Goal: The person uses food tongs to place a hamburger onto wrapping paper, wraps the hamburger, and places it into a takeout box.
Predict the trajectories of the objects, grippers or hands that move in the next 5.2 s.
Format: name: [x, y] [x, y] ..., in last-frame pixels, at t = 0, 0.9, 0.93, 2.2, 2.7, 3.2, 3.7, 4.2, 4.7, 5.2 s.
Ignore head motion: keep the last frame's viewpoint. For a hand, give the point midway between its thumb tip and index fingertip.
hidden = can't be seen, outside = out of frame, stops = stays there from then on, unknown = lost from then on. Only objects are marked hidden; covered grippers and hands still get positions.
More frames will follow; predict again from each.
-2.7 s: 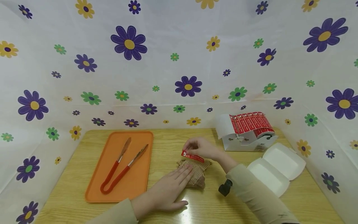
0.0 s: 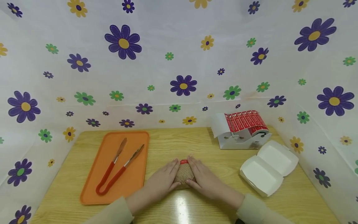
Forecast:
red label sticker: [185, 162] [183, 160] [183, 160] [183, 160] [183, 160] [183, 160] [183, 160] [178, 160] [178, 159] [173, 158]
hamburger wrapped in brown paper: [185, 174] [184, 172] [184, 172] [181, 173] [179, 173] [179, 174] [178, 173] [177, 173] [176, 172] [172, 171]
clamshell takeout box: [270, 167] [270, 167] [270, 167] [270, 167] [274, 159] [281, 139] [245, 122] [211, 139] [205, 156] [201, 160]
right hand: [188, 167] [194, 162] [196, 162] [249, 182] [263, 168] [268, 153] [237, 152] [211, 168] [206, 182] [203, 188]

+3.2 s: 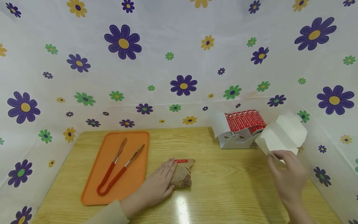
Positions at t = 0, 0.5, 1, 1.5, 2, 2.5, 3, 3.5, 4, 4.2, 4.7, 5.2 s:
red label sticker: [181, 161] [181, 161] [179, 160] [178, 159] [174, 158] [172, 159] [170, 159] [169, 160] [174, 151] [182, 150] [199, 155] [200, 159]
hamburger wrapped in brown paper: [180, 174] [179, 173] [178, 173] [177, 172] [173, 171] [171, 172] [170, 172] [169, 172] [174, 163] [183, 162] [202, 166] [202, 172]
clamshell takeout box: [281, 138] [246, 122] [211, 139] [206, 156] [202, 159] stops
right hand: [269, 152] [238, 152] [212, 168] [207, 182] [204, 188] [189, 171] [179, 169] [177, 170] [183, 162] [191, 162] [209, 166] [209, 169]

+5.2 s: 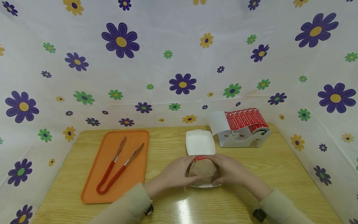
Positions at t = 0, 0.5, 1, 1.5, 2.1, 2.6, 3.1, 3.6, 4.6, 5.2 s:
red label sticker: [199, 158] [199, 159] [196, 161] [194, 161] [193, 161] [191, 161] [191, 161] [191, 161] [191, 161] hidden
clamshell takeout box: [201, 158] [201, 158] [199, 159] [196, 160] [196, 160] [195, 160] [195, 160] [195, 160] [197, 163] [198, 170]
left hand: [201, 165] [196, 168] [194, 169] [187, 168] [187, 166] [183, 161] [180, 149] [181, 148] [183, 149] [183, 161]
right hand: [209, 168] [210, 167] [207, 169] [205, 171] [205, 169] [209, 159] [210, 148] [207, 148] [213, 146] [212, 160]

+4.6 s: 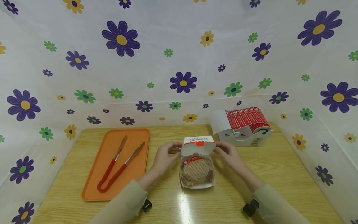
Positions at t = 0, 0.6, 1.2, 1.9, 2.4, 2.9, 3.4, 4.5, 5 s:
clamshell takeout box: [197, 162] [199, 169] [198, 170] [198, 170] [198, 169] [198, 170] [198, 170] [194, 166] [194, 164]
left hand: [183, 148] [184, 160] [185, 168] [196, 174] [196, 172] [197, 173] [198, 174] [194, 163] [193, 161]
right hand: [214, 145] [213, 159] [212, 166] [206, 171] [206, 171] [206, 177] [204, 174] [201, 160] [194, 159]

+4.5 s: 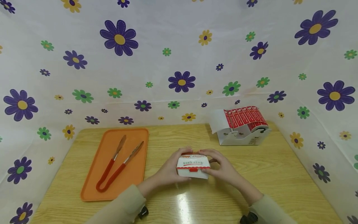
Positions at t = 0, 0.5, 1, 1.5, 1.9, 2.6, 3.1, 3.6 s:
clamshell takeout box: [193, 165] [193, 163] [193, 164] [193, 163] [191, 162] [189, 162] [186, 162] [185, 159]
left hand: [193, 162] [192, 161] [192, 160] [193, 160] [190, 160] [189, 159] [187, 154] [188, 157]
right hand: [200, 159] [193, 158] [193, 157] [195, 157] [198, 154] [195, 153] [190, 158] [189, 162]

